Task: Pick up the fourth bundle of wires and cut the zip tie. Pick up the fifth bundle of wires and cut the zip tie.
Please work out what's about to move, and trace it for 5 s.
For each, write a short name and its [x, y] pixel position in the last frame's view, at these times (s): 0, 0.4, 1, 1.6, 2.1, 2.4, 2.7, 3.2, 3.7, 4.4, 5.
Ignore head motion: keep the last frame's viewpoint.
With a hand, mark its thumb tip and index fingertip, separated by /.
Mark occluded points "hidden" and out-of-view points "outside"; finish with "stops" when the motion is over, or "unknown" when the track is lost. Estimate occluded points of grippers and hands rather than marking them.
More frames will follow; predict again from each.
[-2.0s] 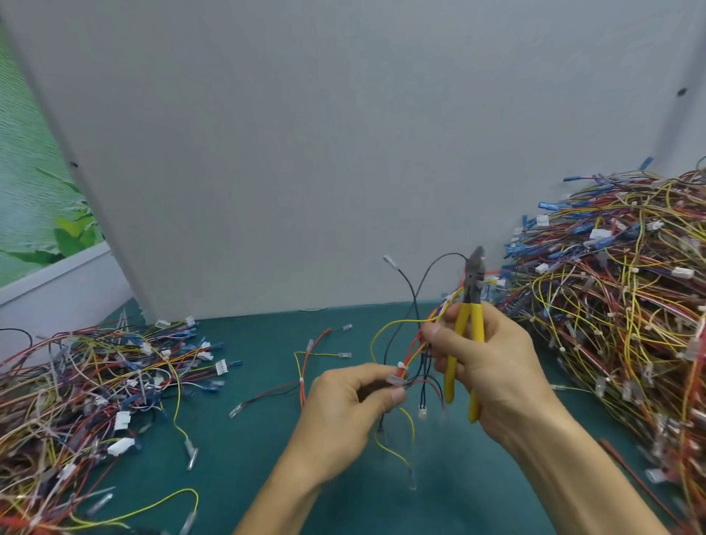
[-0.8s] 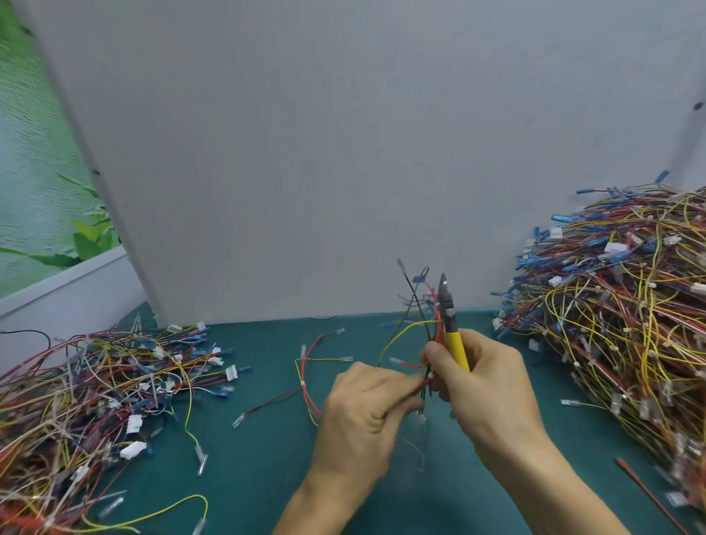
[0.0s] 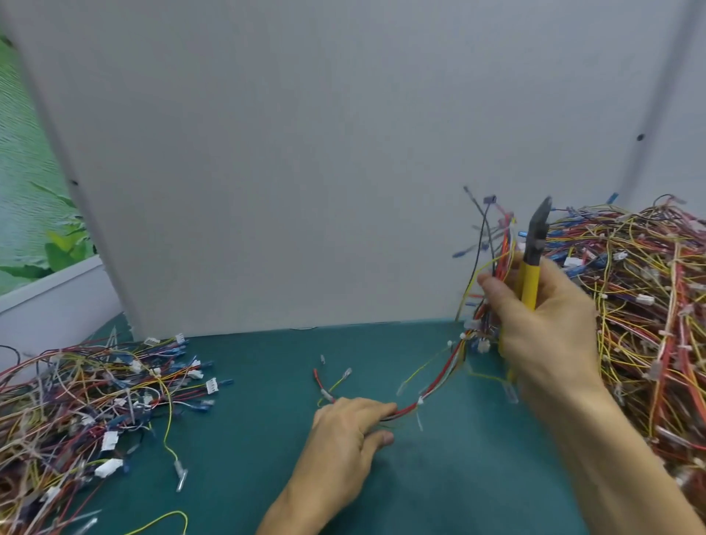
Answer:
yellow-handled cutting pliers: [532, 265] [599, 110] [588, 201] [599, 233] [498, 283] [393, 438] [388, 441] stops
multicoloured wire bundle: [469, 336] [536, 305] [642, 292] [664, 319] hidden hidden hidden hidden hidden hidden hidden
multicoloured wire bundle with zip ties: hidden hidden hidden hidden hidden hidden hidden hidden hidden outside [70, 334]
left hand: [394, 426]/[404, 398] [454, 471]/[447, 398] [416, 445]/[410, 398] [410, 447]/[403, 412] [397, 449]/[390, 412] [351, 426]/[341, 398] [309, 403]/[298, 385] [170, 337]/[171, 326] [40, 361]/[45, 368] [0, 321]/outside [107, 298]/[99, 313]
right hand: [486, 271]/[489, 273] [577, 131]/[587, 120] [622, 202]/[617, 198] [591, 252]/[628, 226] [492, 293]/[512, 271] [400, 477]/[404, 448] [409, 451]/[412, 462] [415, 466]/[411, 456] [414, 464]/[408, 455] [416, 471]/[410, 457] [414, 461]/[407, 455]

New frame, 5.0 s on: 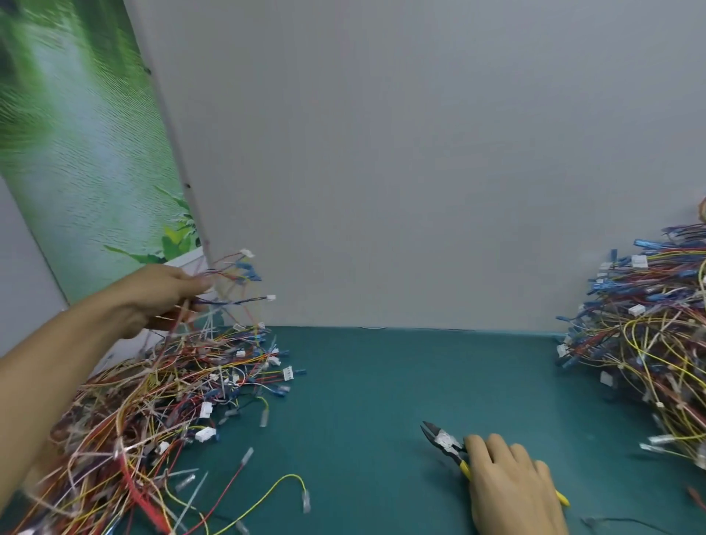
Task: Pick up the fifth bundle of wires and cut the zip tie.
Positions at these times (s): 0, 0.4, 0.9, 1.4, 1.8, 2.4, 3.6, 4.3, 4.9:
yellow-handled cutting pliers: [460, 459] [461, 459] [463, 454] [468, 426] [493, 432] [520, 435] [551, 414] [583, 410] [590, 406]
multicoloured wire bundle with zip ties: [182, 314] [277, 377] [320, 406] [336, 398] [371, 393] [394, 400] [413, 377] [428, 388] [440, 385]
left hand: [210, 286]/[203, 298] [290, 359]/[302, 334] [338, 399]/[339, 390] [366, 393]/[360, 389] [434, 398]/[432, 396] [463, 463]/[456, 454] [350, 379]/[373, 400] [333, 383]/[344, 381] [286, 364]/[330, 381]
right hand: [490, 484]/[484, 476] [494, 522]/[483, 483] [458, 446]/[459, 439] [441, 435]/[450, 458] [458, 401]/[448, 417] [481, 401]/[481, 412] [510, 390]/[515, 395] [546, 383]/[549, 390] [554, 382]/[557, 388]

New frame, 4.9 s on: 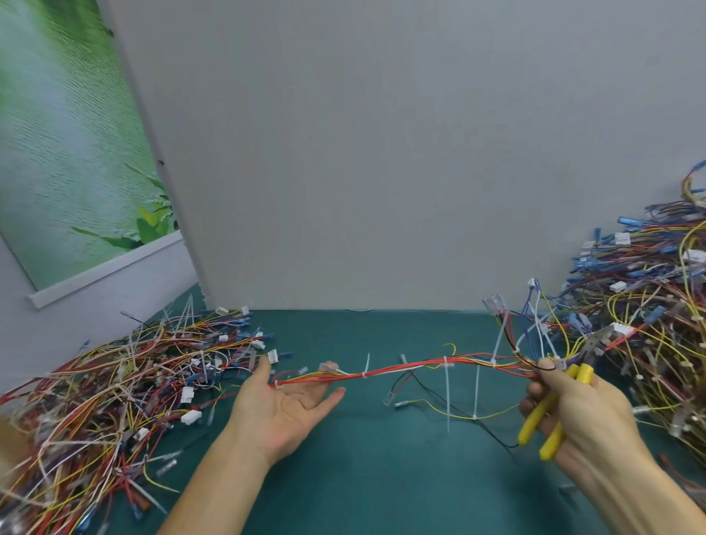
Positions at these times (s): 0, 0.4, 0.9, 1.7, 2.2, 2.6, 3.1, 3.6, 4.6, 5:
yellow-handled cutting pliers: [571, 381] [582, 377] [582, 374] [529, 431] [522, 379] [448, 417] [419, 400] [448, 343] [380, 438] [492, 457]
multicoloured wire bundle with zip ties: [425, 364] [430, 369] [429, 369] [422, 493] [422, 476] [411, 477] [416, 495] [428, 484] [415, 492] [438, 488]
left hand: [269, 347]/[315, 363] [311, 364]/[314, 353] [315, 369]/[326, 357] [308, 391]/[296, 373] [315, 397]/[264, 360] [307, 407]/[270, 362] [338, 411]/[312, 388] [327, 395]/[313, 359] [338, 423]/[331, 368] [358, 405]/[358, 385]
right hand: [537, 359]/[540, 364] [543, 357]/[546, 362] [542, 356]/[545, 362] [523, 465]/[530, 478] [498, 385]/[523, 392] [454, 416]/[461, 424] [437, 407]/[437, 402] [448, 359]/[454, 361] [372, 465]/[382, 454] [486, 493]/[483, 450]

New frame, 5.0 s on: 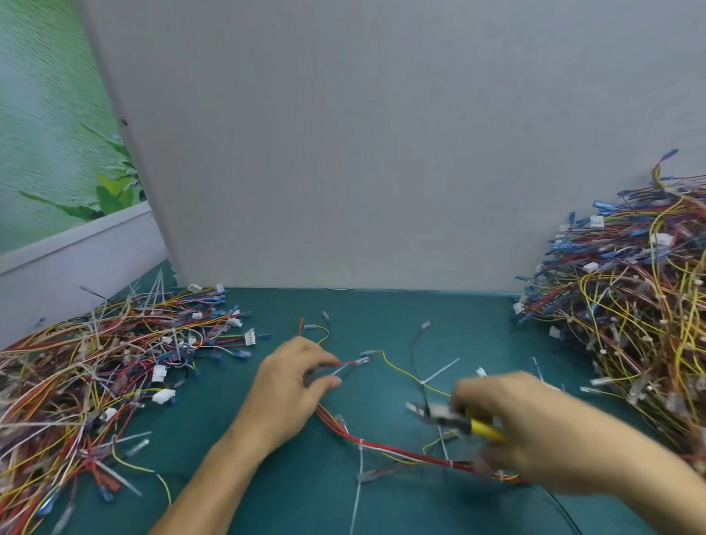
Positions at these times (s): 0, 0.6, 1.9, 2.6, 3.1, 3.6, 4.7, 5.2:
yellow-handled cutting pliers: [472, 426] [455, 471] [422, 410] [547, 423] [554, 401] [494, 458] hidden hidden
multicoloured wire bundle with zip ties: [419, 457] [406, 450] [401, 443] [423, 446] [431, 464] [433, 475] [441, 483] [437, 482]
left hand: [340, 380]/[341, 361] [373, 447]/[390, 441] [357, 425]/[371, 425] [407, 427]/[416, 423] outside/[458, 514] [448, 493]/[445, 493] [453, 480]/[460, 473] unknown
right hand: [465, 459]/[464, 419] [509, 526]/[470, 485] [427, 448]/[422, 431] [530, 466]/[523, 431] [520, 431]/[535, 418] [477, 465]/[503, 466] unknown

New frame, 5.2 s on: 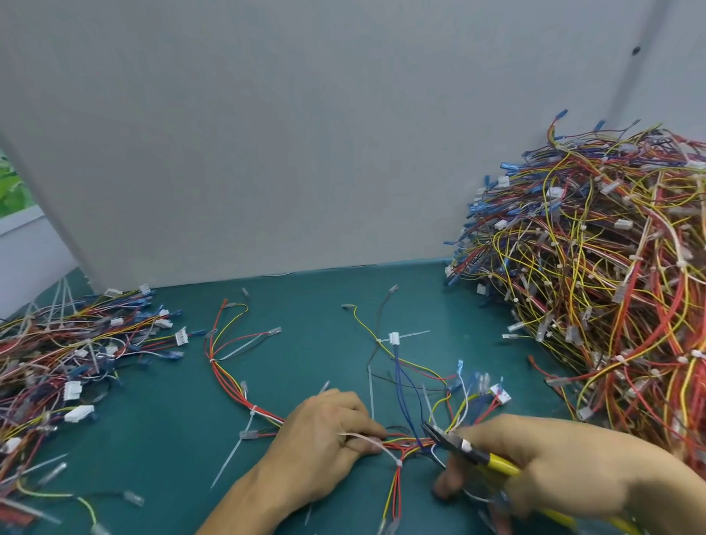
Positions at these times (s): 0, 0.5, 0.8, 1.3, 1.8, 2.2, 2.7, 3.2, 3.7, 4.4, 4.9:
yellow-handled cutting pliers: hidden hidden [454, 426] [456, 362] [481, 347] [477, 403] [478, 427] [479, 431] [473, 429] [477, 399] [445, 454]
multicoloured wire bundle with zip ties: [374, 443] [369, 443] [367, 443] [362, 439] [364, 441] [362, 437] [365, 439] [363, 440] [363, 439] [354, 442] [354, 442]

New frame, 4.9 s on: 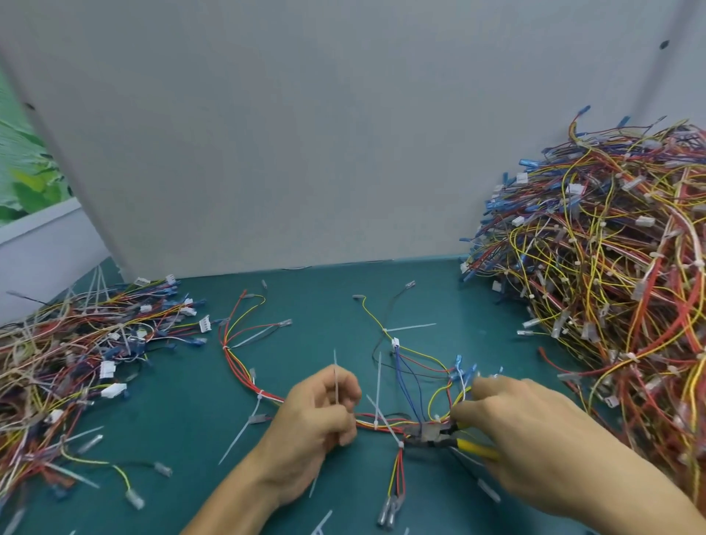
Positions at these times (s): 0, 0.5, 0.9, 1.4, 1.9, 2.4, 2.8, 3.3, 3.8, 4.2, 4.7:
yellow-handled cutting pliers: [458, 442] [450, 447] [450, 450] [450, 451] [441, 425] [426, 424] [423, 428] [423, 429] [419, 427] [416, 428] [405, 417]
multicoloured wire bundle with zip ties: [366, 425] [372, 426] [372, 427] [373, 427] [363, 423] [363, 423] [362, 427] [362, 427] [361, 428] [360, 428] [350, 424]
left hand: [353, 432]/[359, 403] [401, 423]/[399, 422] [398, 424]/[397, 428] [404, 422]/[395, 428] [331, 358]/[331, 366] [369, 372]/[383, 366] [365, 396]/[382, 406] [365, 392]/[380, 400] [363, 394]/[378, 400] [364, 393]/[377, 399] [305, 350]/[321, 355]
right hand: [462, 434]/[450, 405] [465, 437]/[450, 426] [465, 439]/[453, 428] [468, 442]/[460, 435] [447, 418]/[457, 411] [446, 415]/[451, 412] [449, 415]/[458, 413] [448, 415]/[444, 412] [446, 411]/[440, 410] [446, 411]/[437, 411] [405, 412]/[414, 404]

